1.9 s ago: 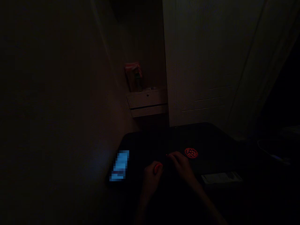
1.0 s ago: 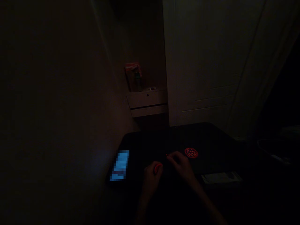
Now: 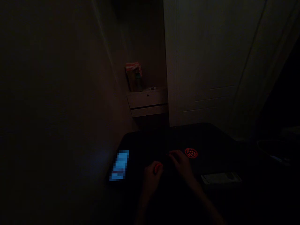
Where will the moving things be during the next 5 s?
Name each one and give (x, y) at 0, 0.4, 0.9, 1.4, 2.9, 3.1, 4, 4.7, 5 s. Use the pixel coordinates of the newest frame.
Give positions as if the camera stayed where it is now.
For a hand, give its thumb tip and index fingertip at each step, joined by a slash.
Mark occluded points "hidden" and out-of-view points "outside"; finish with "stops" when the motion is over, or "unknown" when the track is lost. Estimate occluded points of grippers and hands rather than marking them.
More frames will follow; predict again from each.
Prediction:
right hand: (170, 154)/(168, 153) (169, 157)/(167, 156) (170, 156)/(167, 155) (174, 156)/(170, 156) (171, 159)/(165, 157) (170, 160)/(164, 157) (171, 159)/(165, 156) (170, 158)/(165, 154) (164, 163)/(160, 160)

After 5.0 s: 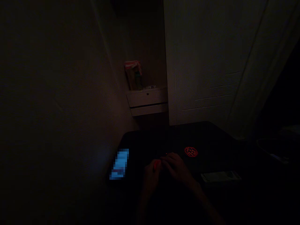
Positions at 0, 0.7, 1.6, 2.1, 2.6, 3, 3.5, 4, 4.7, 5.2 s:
right hand: (164, 162)/(159, 159) (164, 163)/(159, 161) (163, 165)/(159, 161) (163, 164)/(160, 163) (164, 162)/(162, 164) (164, 162)/(163, 164) (164, 162)/(162, 164) (163, 165)/(161, 165) (164, 164)/(163, 165) (171, 155)/(169, 153)

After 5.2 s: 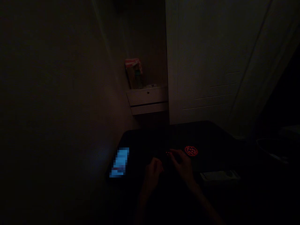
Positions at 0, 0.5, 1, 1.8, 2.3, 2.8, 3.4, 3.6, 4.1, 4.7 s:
right hand: (171, 153)/(169, 152) (168, 155)/(167, 156) (170, 155)/(167, 155) (168, 155)/(168, 157) (167, 156)/(169, 158) (169, 156)/(166, 155) (168, 155)/(168, 155) (167, 156)/(168, 157) (169, 156)/(167, 155) (169, 156)/(167, 154)

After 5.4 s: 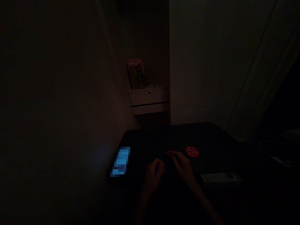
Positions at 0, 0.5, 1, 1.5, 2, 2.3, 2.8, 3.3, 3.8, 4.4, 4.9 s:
right hand: (172, 155)/(168, 153) (171, 155)/(168, 152) (171, 156)/(168, 153) (172, 155)/(168, 153) (170, 156)/(168, 153) (169, 156)/(168, 155) (168, 157)/(170, 159) (168, 157)/(171, 160) (171, 155)/(168, 154) stops

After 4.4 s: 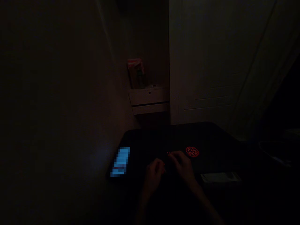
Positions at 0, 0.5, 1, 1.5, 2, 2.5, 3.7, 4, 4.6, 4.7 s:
left hand: (163, 162)/(164, 167) (163, 162)/(165, 167) (163, 162)/(165, 167) (163, 162)/(165, 167) (163, 161)/(165, 167) (163, 162)/(165, 167) (161, 160)/(164, 164) (161, 160)/(164, 162) stops
right hand: (171, 154)/(170, 155) (171, 154)/(170, 153) (171, 156)/(169, 157) (171, 156)/(169, 157) (172, 153)/(170, 156) (173, 158)/(168, 158) (169, 157)/(166, 155) (165, 164)/(161, 162) (165, 165)/(161, 165) (164, 165)/(161, 164)

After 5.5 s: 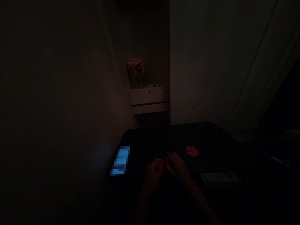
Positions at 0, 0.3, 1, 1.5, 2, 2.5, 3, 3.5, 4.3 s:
right hand: (167, 160)/(166, 163) (172, 154)/(170, 155) (168, 156)/(171, 159) (168, 157)/(170, 160) (170, 156)/(168, 159) (171, 156)/(168, 157) (171, 156)/(167, 154) stops

